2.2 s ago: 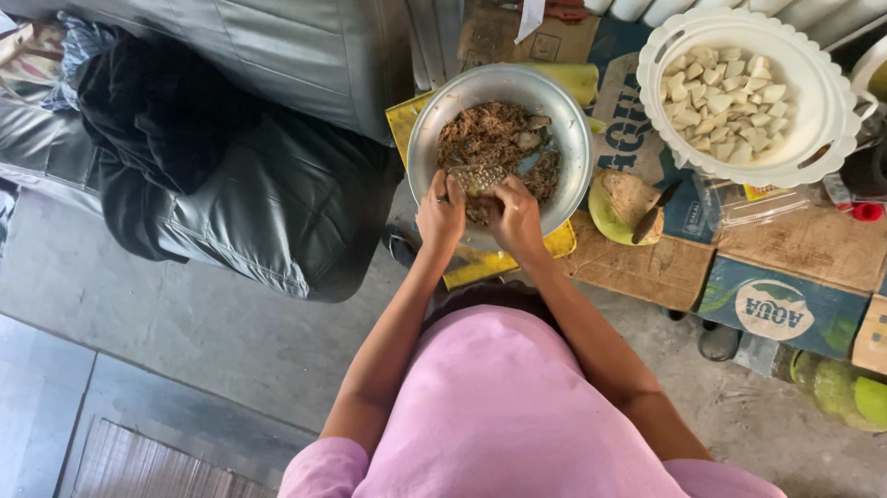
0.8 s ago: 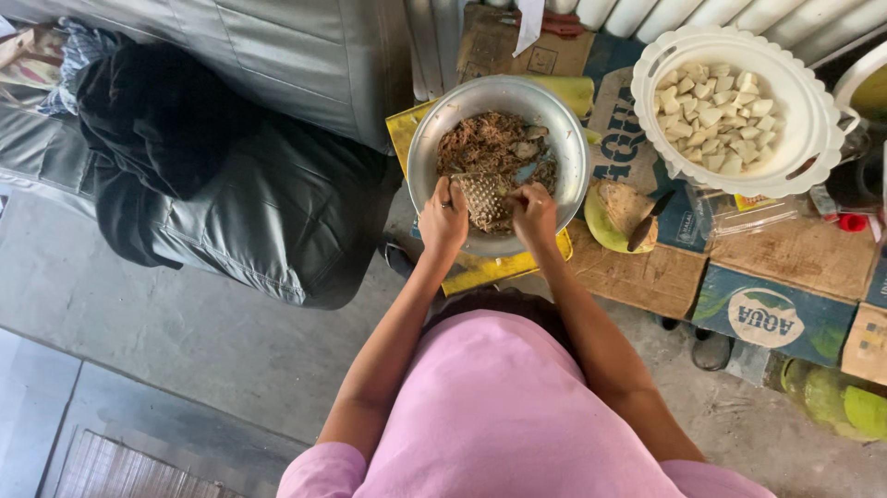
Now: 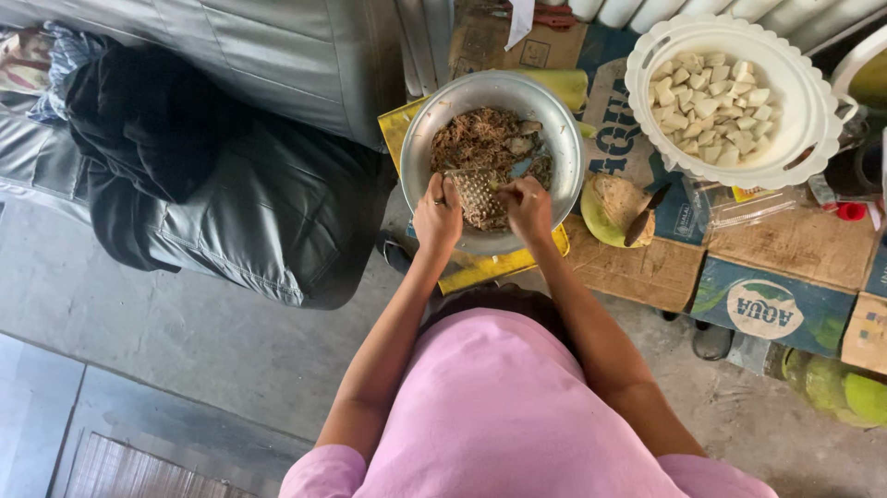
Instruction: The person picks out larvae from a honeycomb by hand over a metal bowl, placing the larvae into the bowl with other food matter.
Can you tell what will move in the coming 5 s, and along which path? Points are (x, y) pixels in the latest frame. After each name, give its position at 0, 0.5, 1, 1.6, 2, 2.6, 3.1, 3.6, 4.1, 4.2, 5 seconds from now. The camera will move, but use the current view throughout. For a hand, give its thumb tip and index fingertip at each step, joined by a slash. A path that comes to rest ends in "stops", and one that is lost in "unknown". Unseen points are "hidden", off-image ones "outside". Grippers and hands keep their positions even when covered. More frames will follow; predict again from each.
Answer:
small pale chunk of young coconut: hidden hidden (504, 210) (525, 197) (517, 183) (519, 179) (512, 199) (507, 199) hidden hidden hidden
right hand: (502, 193)/(499, 191) (498, 196)/(497, 192) (496, 210)/(493, 208) (516, 196)/(516, 192) (537, 183)/(522, 180) (522, 191)/(529, 171) (506, 197)/(509, 189) (501, 191)/(500, 187) (500, 193)/(495, 196) (500, 202)/(492, 198) (503, 203)/(510, 199)

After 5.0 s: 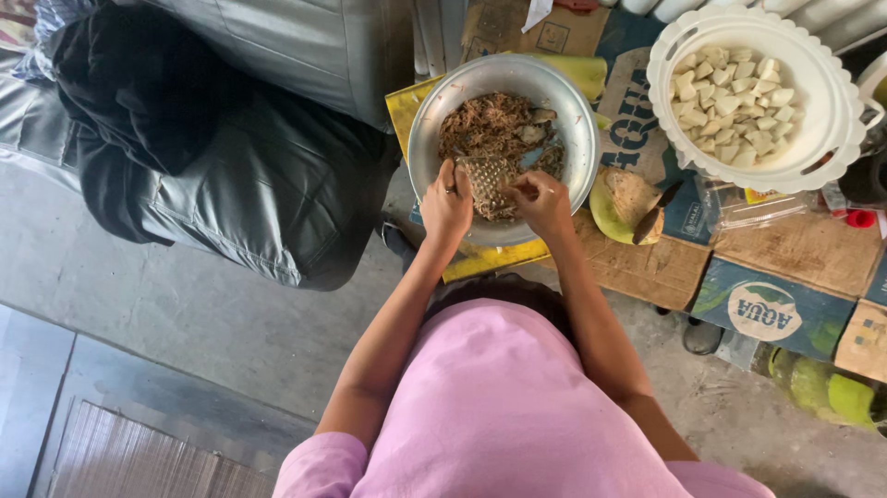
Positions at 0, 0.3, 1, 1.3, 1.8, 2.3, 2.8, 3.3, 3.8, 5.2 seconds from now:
right hand: (507, 191)/(513, 187) (509, 195)/(511, 179) (504, 186)/(501, 179) (500, 187)/(497, 180) (499, 184)/(500, 177) (521, 176)/(516, 171) (522, 184)/(532, 164) (508, 194)/(500, 185) (504, 179)/(490, 177) (513, 188)/(504, 173)

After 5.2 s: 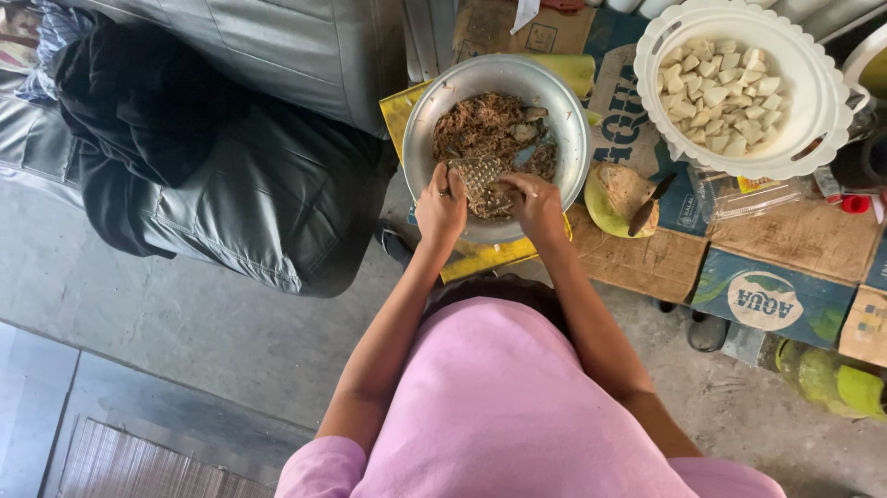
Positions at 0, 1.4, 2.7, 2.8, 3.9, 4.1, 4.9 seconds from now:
right hand: (509, 189)/(499, 175) (482, 183)/(487, 159) (489, 191)/(491, 186) (505, 176)/(506, 179) (490, 186)/(490, 180) (495, 174)/(504, 170) (505, 174)/(510, 170)

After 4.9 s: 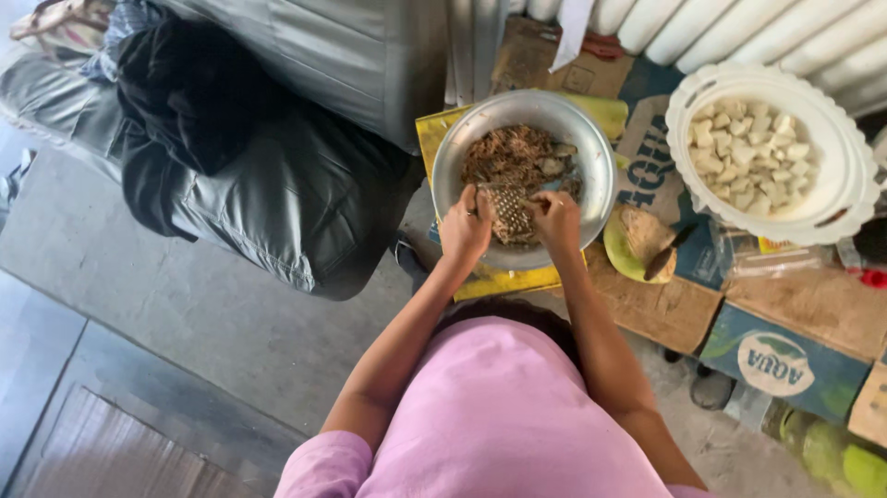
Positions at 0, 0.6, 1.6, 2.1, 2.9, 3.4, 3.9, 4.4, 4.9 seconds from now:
small pale chunk of young coconut: hidden hidden hidden hidden (528, 208) (506, 211) (500, 183) (497, 223) (513, 207)
right hand: (530, 197)/(535, 193) (522, 218)/(519, 211) (526, 199)/(531, 198) (523, 204)/(528, 202) (519, 202)/(525, 204) (506, 214)/(506, 208) (502, 189)/(503, 179) (500, 231)/(496, 214) (522, 208)/(517, 203)

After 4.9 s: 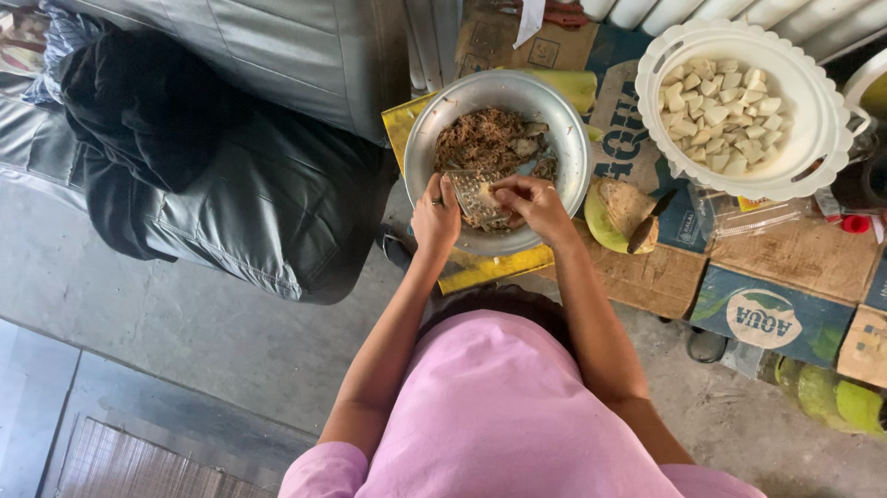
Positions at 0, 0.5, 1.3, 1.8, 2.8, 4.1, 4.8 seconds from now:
right hand: (498, 195)/(494, 190) (505, 199)/(503, 191) (498, 187)/(499, 190) (493, 186)/(498, 186) (486, 208)/(486, 209) (481, 202)/(481, 198) (491, 186)/(498, 190)

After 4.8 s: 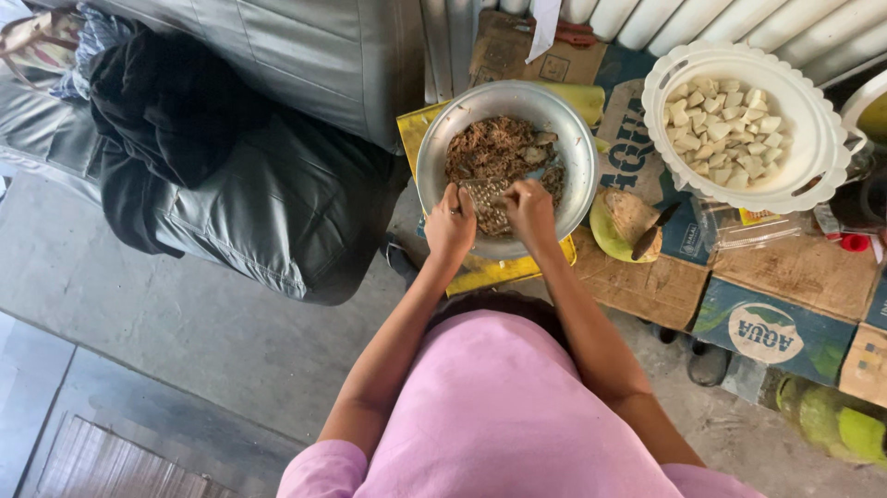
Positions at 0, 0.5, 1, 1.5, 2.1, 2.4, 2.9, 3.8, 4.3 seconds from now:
small pale chunk of young coconut: (503, 201) (492, 207) (493, 212) (511, 189) (504, 210) (500, 206) (495, 212) (506, 217) (524, 213)
right hand: (501, 194)/(507, 199) (499, 205)/(500, 203) (494, 218)/(495, 215) (526, 192)/(521, 189) (501, 208)/(497, 207) (495, 210)/(490, 200) (501, 216)/(499, 205) (514, 215)/(508, 209) (522, 210)/(521, 206)

